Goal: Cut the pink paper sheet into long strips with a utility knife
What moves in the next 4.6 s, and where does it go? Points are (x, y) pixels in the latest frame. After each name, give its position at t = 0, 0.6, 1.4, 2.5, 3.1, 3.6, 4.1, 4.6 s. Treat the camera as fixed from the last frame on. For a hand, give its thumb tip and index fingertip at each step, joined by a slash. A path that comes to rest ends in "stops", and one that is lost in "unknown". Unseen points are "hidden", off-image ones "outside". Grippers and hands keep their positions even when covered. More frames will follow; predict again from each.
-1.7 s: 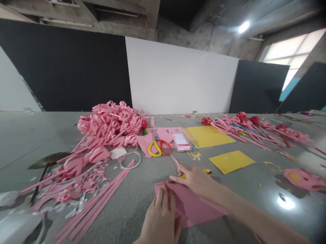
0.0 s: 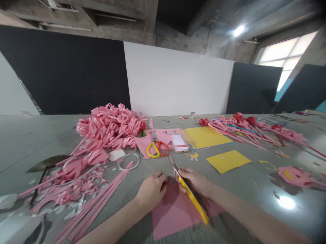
yellow and black utility knife: (191, 192) (190, 192) (191, 193) (191, 196) (191, 196) (192, 196) (191, 197) (189, 186)
long pink paper strip: (174, 169) (173, 170) (173, 168) (173, 166) (174, 165) (171, 165) (170, 166) (169, 164)
left hand: (162, 183)/(167, 186) (164, 181)/(166, 185) (166, 181)/(166, 184) (166, 179)/(165, 182) (167, 179)/(165, 182) (162, 183)/(161, 184) (161, 212)/(166, 201) (162, 213)/(163, 196)
right hand: (178, 170)/(179, 176) (178, 170)/(180, 176) (177, 172)/(178, 178) (176, 174)/(177, 180) (175, 176)/(176, 182) (176, 176)/(176, 181) (176, 174)/(177, 180) (179, 167)/(178, 172)

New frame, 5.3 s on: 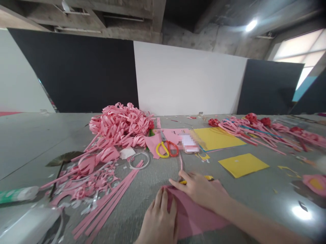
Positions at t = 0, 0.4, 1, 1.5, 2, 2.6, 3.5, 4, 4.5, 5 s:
pink paper sheet: (191, 211) (192, 211) (194, 210) (194, 210) (195, 209) (190, 208) (189, 207) (188, 207) (154, 190) (89, 109)
yellow and black utility knife: (195, 180) (194, 181) (195, 180) (197, 179) (197, 176) (200, 199) (200, 197) (200, 197) (219, 168) (229, 161)
long pink paper strip: (181, 165) (181, 165) (181, 165) (181, 165) (181, 165) (183, 165) (181, 164) (181, 164) (146, 154) (57, 80)
left hand: (175, 218)/(175, 197) (174, 218)/(175, 197) (174, 219)/(174, 197) (173, 218)/(173, 198) (173, 215)/(175, 202) (169, 191)/(177, 192) (165, 203)/(171, 200) (158, 187)/(164, 188) (133, 162)/(138, 165) (97, 164)/(106, 160)
right hand: (185, 186)/(172, 181) (185, 185)/(173, 182) (186, 182)/(173, 182) (189, 183)/(175, 181) (188, 175)/(178, 170) (183, 176)/(182, 182) (183, 175)/(182, 181) (183, 176)/(181, 181) (206, 143)/(204, 150) (215, 137)/(213, 144)

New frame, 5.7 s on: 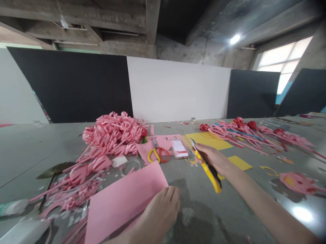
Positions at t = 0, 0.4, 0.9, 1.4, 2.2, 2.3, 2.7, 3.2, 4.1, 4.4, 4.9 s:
pink paper sheet: (125, 200) (135, 203) (141, 196) (141, 194) hidden hidden hidden hidden hidden (151, 199) (156, 207)
yellow and black utility knife: (207, 166) (203, 170) (192, 172) (195, 182) (195, 184) (195, 183) (194, 182) (195, 182) (204, 178) (198, 173) (190, 193)
left hand: (172, 206)/(176, 199) (175, 212)/(174, 193) (175, 229)/(180, 198) (175, 228)/(178, 196) unknown
right hand: (195, 145)/(195, 151) (191, 150)/(190, 155) (182, 170)/(181, 173) (182, 186)/(184, 187) (181, 192)/(183, 191) (182, 191)/(183, 191) (182, 191)/(184, 191) (183, 191)/(186, 191) (191, 184)/(194, 184) (188, 172)/(190, 176) (180, 192)/(177, 195)

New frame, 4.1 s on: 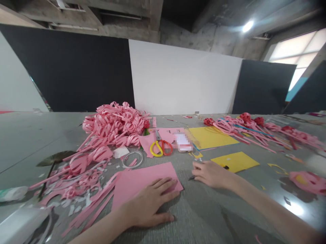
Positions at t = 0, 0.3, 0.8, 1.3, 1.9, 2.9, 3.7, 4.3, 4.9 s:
pink paper sheet: hidden (153, 192) (158, 200) (172, 182) (172, 184) (185, 198) (182, 202) stops
yellow and black utility knife: (209, 173) (203, 168) (195, 188) (196, 185) (196, 181) (198, 180) (208, 182) stops
long pink paper strip: hidden hidden hidden (169, 200) (127, 204) (132, 174) (118, 205) (113, 198) (110, 200)
right hand: (195, 178)/(197, 178) (192, 166)/(194, 170) (184, 186)/(180, 189) unknown

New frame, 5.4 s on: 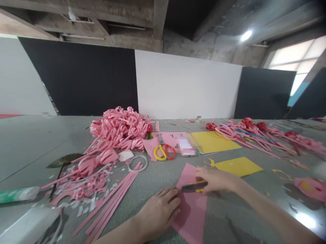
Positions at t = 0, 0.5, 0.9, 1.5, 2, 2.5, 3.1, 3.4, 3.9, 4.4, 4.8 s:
pink paper sheet: (193, 202) (191, 203) (190, 203) (171, 203) (171, 192) (168, 187) (190, 189) (189, 198) (166, 187) (170, 187) (170, 187)
yellow and black utility knife: (203, 185) (220, 178) stops
left hand: (179, 209)/(184, 206) (172, 210)/(182, 206) (169, 210)/(181, 204) (159, 195)/(170, 195) (173, 208)/(177, 193) (171, 210)/(175, 208) (158, 192)/(179, 183) (171, 202)/(176, 199) (169, 207)/(170, 206) (166, 199)/(166, 205) (162, 196)/(166, 202)
right hand: (205, 193)/(200, 186) (213, 172)/(210, 170) (215, 173)/(212, 171) (195, 210)/(179, 192) (183, 205)/(173, 188) (184, 213)/(173, 189) (194, 174)/(197, 184) (193, 174)/(189, 179) (185, 207)/(182, 200) (180, 200)/(179, 202) (182, 198)/(183, 201)

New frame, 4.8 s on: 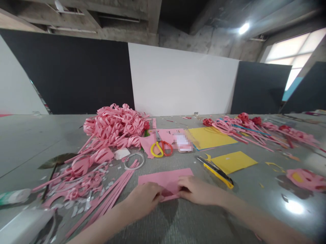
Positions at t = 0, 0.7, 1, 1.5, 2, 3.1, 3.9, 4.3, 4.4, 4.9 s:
right hand: (179, 194)/(179, 197) (179, 194)/(181, 195) (179, 193)/(182, 196) (179, 193)/(182, 196) (179, 194)/(181, 195) (185, 192)/(188, 194) (189, 192)/(192, 194) (188, 195)/(193, 193) (188, 195)/(193, 192) (191, 196)/(193, 188)

